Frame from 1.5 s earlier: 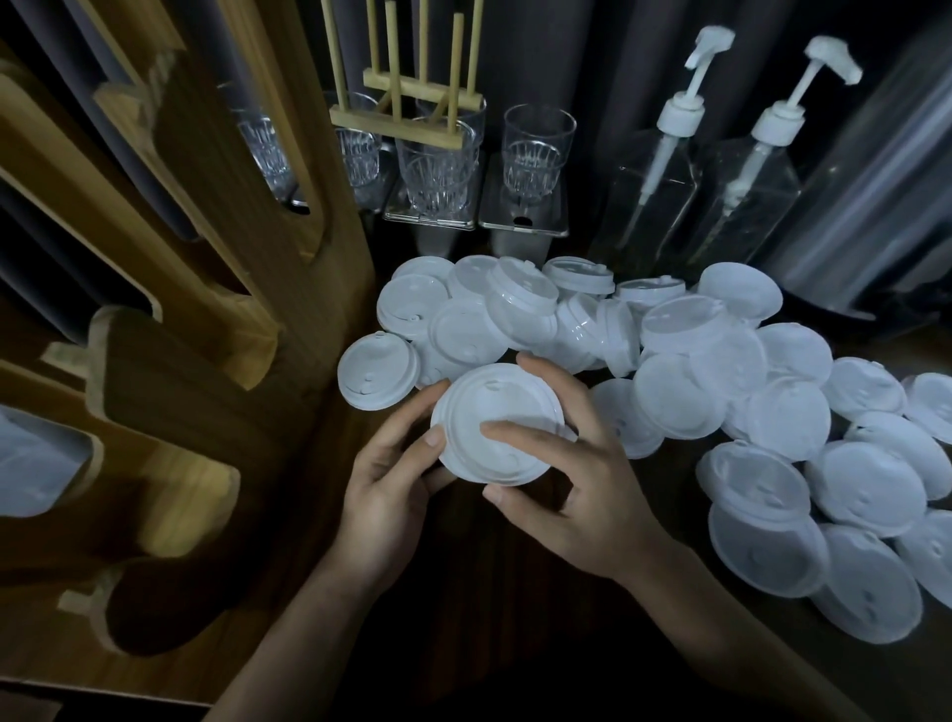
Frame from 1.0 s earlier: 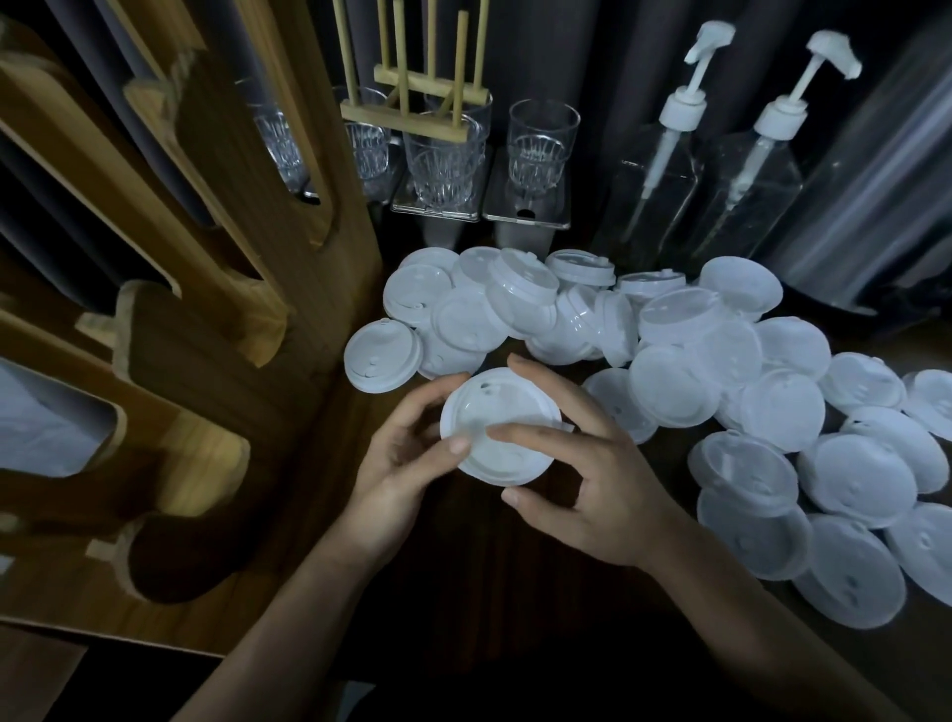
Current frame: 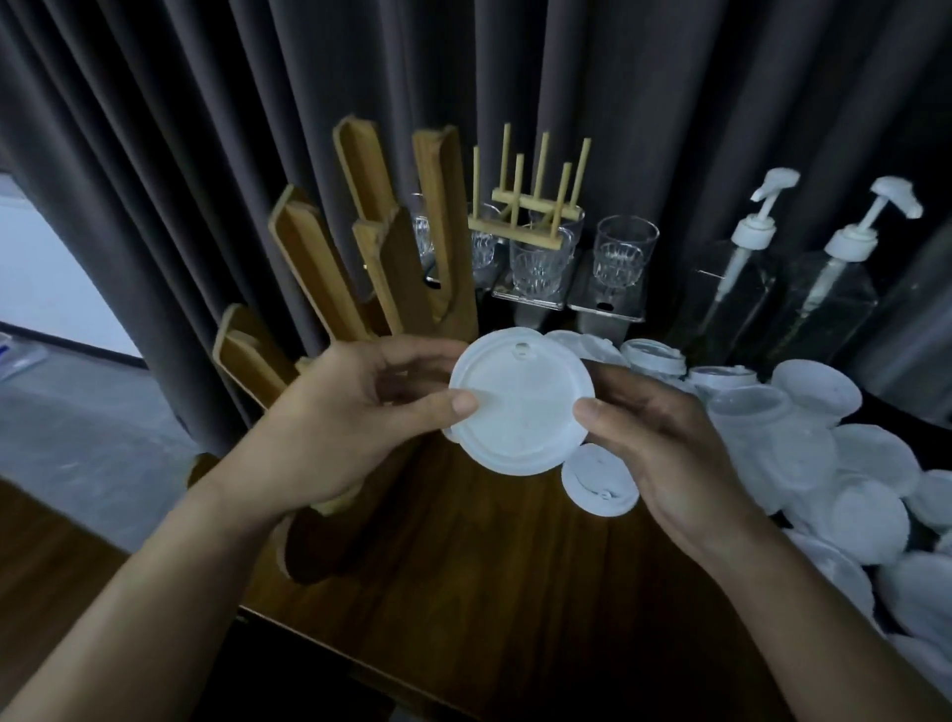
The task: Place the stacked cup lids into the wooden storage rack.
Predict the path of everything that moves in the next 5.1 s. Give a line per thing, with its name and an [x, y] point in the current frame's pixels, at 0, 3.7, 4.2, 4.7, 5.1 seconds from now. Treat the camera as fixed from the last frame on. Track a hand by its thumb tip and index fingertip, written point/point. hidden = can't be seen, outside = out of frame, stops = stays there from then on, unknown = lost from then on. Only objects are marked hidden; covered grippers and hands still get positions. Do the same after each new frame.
stack of white cup lids: [519, 402] hidden hidden [366, 380] [366, 380]

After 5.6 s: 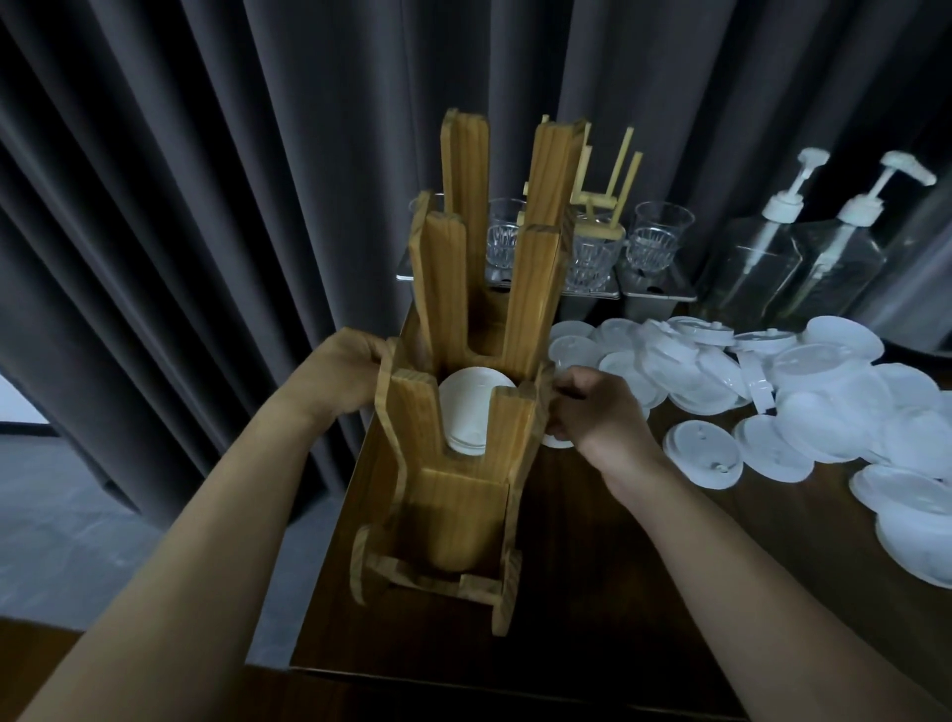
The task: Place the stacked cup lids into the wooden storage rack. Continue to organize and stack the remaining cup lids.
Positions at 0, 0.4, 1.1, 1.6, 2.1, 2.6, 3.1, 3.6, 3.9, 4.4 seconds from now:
white plastic cup lid: [808, 366] [808, 366] [808, 366] [808, 366] [800, 376] [811, 389] [765, 430] [743, 413] [729, 403] [721, 411]
white plastic cup lid: hidden hidden hidden hidden hidden [908, 388] [908, 388] [873, 390] [876, 379] [874, 410]
left hand: [415, 384]/[410, 389] [450, 243]/[437, 287] [784, 379]/[781, 370] [756, 454]/[766, 441] [754, 450]/[768, 438] [791, 406]/[786, 365] [759, 419]/[754, 405] [763, 432]/[736, 395] [756, 423]/[734, 386] [766, 416]/[720, 391]
right hand: [535, 390]/[535, 401] [580, 289]/[587, 290] [852, 385]/[855, 382] [874, 409]/[883, 395] [799, 387]/[814, 352] [862, 400]/[842, 375] [858, 415]/[842, 427] [824, 419]/[857, 382] [830, 410]/[868, 354] [830, 450]/[860, 373]

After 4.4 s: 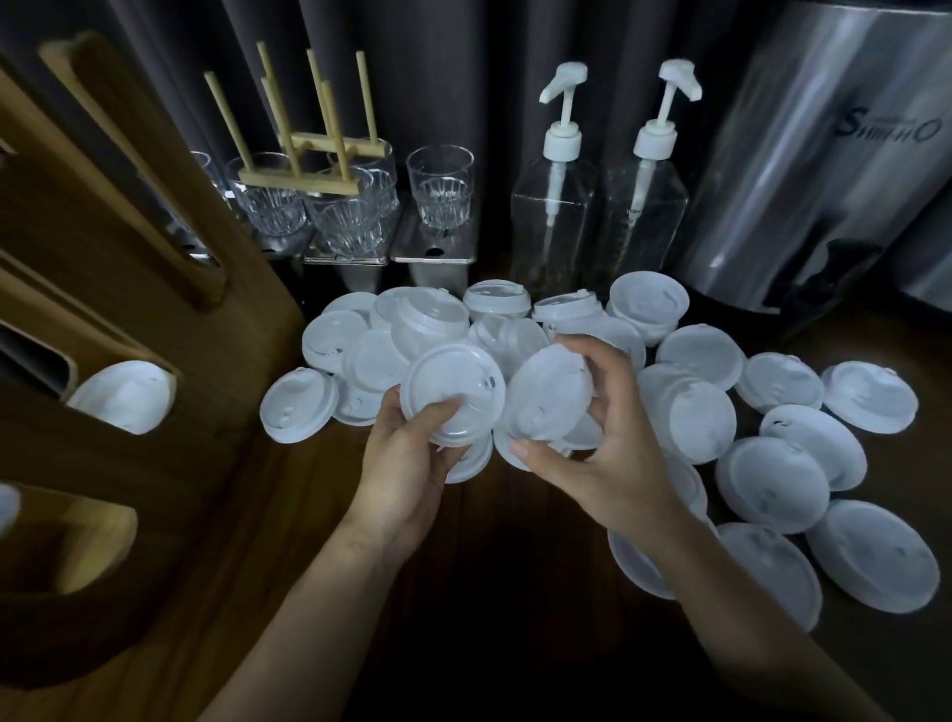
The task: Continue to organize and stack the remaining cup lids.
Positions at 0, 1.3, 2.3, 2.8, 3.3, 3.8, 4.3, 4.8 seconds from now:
white plastic cup lid: [452, 395] [490, 423] [503, 443] [529, 446] [461, 447] [386, 455] [373, 448] [434, 445]
white plastic cup lid: [547, 395] [492, 424] [502, 445] [528, 448] [461, 451] [381, 460] [368, 452] [427, 451]
white plastic cup lid: [463, 454] [463, 454] [463, 454] [463, 454] [459, 448] [455, 442] [464, 407] [487, 428]
left hand: [464, 403]/[445, 371] [460, 424]/[460, 393] [448, 432]/[466, 414] [482, 471]/[491, 419] [419, 451]/[427, 420] [338, 455]/[349, 429] [324, 455]/[333, 434] [392, 449]/[402, 426]
right hand: [515, 442]/[564, 347] [502, 462]/[528, 355] [519, 408]/[513, 395] [522, 403]/[533, 400] [503, 440]/[506, 424] [442, 472]/[447, 416] [448, 438]/[466, 376] [504, 375]/[489, 415]

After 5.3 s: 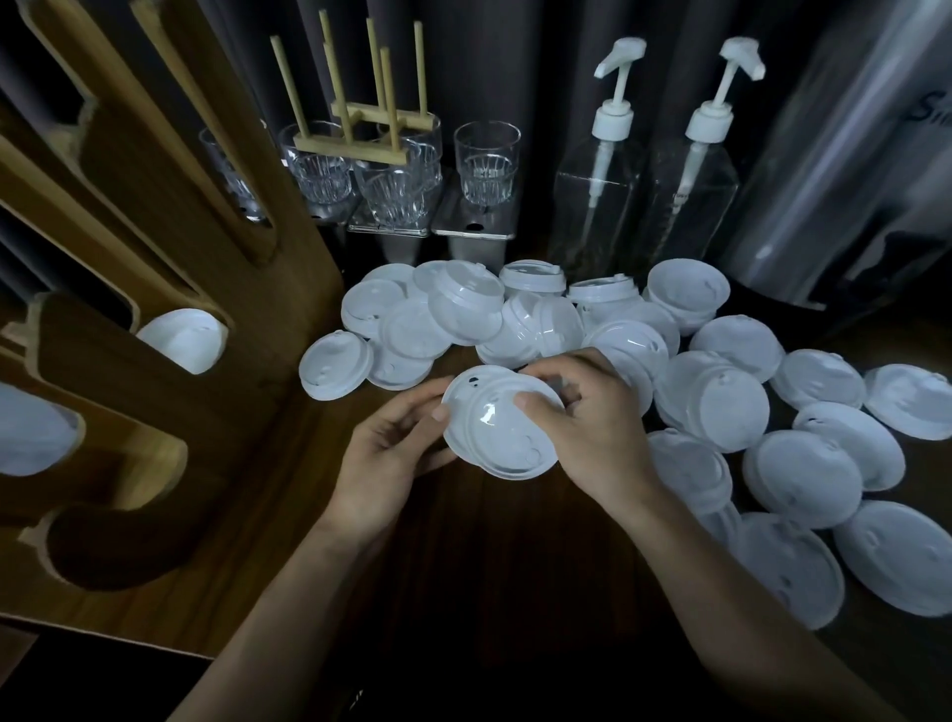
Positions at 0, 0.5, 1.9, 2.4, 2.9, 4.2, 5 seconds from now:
white plastic cup lid: [485, 415] [515, 418] [511, 414] [507, 412] [505, 411] [519, 415] [522, 425]
white plastic cup lid: [614, 381] [614, 381] [614, 404] [606, 393] [579, 394] [521, 412] [523, 425]
left hand: [444, 410]/[456, 382] [459, 412]/[476, 379] [473, 403]/[480, 377] [468, 401]/[476, 378] [465, 401]/[475, 378] [488, 420]/[493, 371] [477, 424]/[491, 381]
right hand: [519, 397]/[522, 377] [536, 377]/[538, 372] [574, 425]/[600, 395] [566, 438]/[603, 349] [532, 449]/[582, 330] [491, 476]/[518, 351] [485, 493]/[517, 359]

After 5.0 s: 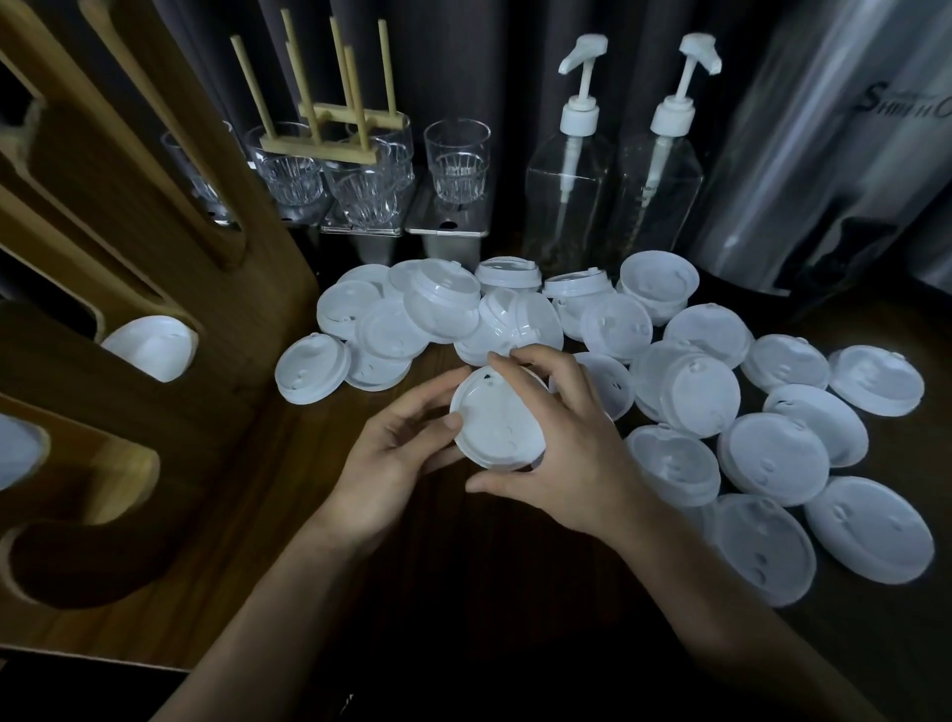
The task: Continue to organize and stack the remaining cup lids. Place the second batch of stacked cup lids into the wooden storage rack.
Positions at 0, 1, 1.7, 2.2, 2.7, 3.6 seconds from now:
white plastic cup lid: [500, 418] [485, 410] [505, 420] [505, 427] [505, 423] [271, 356]
white plastic cup lid: [672, 464] [588, 421] [524, 427] [507, 427] [506, 423] [184, 357]
left hand: [456, 420]/[468, 377] [446, 404]/[454, 378] [459, 399]/[475, 375] [454, 399]/[479, 374] [450, 401]/[472, 379] [172, 319]/[217, 282]
right hand: [466, 488]/[493, 353] [562, 476]/[586, 364] [518, 491]/[526, 362] [511, 487]/[512, 359] [510, 480]/[511, 357] [334, 337]/[336, 298]

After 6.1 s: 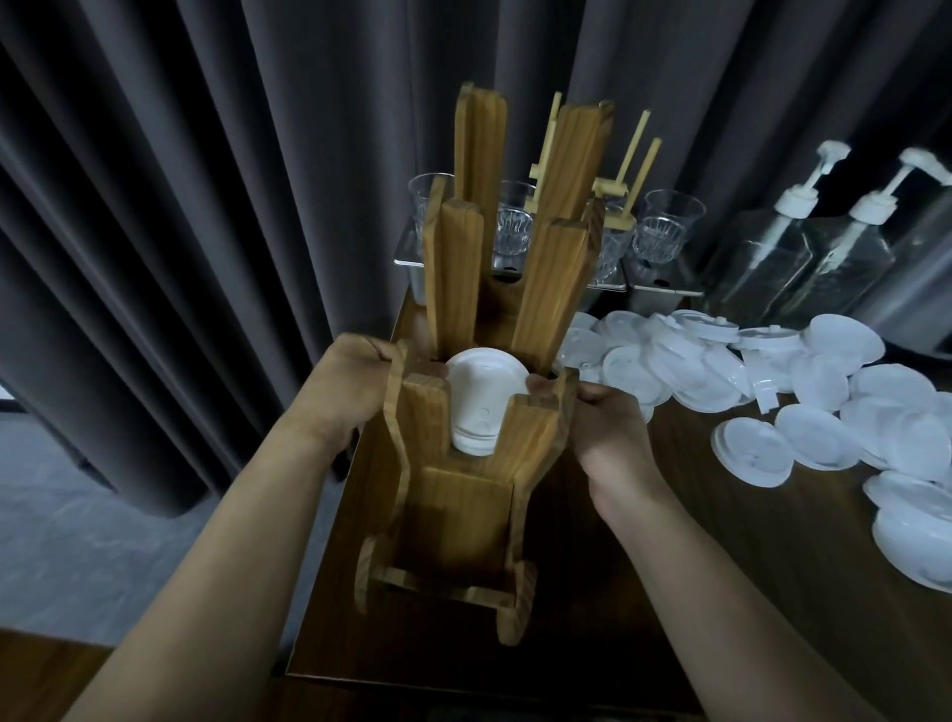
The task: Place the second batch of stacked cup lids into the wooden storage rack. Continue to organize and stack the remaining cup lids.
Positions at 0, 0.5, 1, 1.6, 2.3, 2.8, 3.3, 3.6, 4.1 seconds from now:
white plastic cup lid: [753, 451] [753, 451] [753, 451] [753, 451] [753, 451] [753, 451] [762, 453] [751, 451] [780, 459]
right hand: [531, 380]/[529, 398] [531, 387]/[530, 397] [537, 389]/[529, 409] [560, 349]/[545, 353] [815, 331]/[808, 322] [866, 434]/[853, 422] [858, 464]/[847, 448] [862, 455]/[853, 441] [831, 450]/[828, 446]

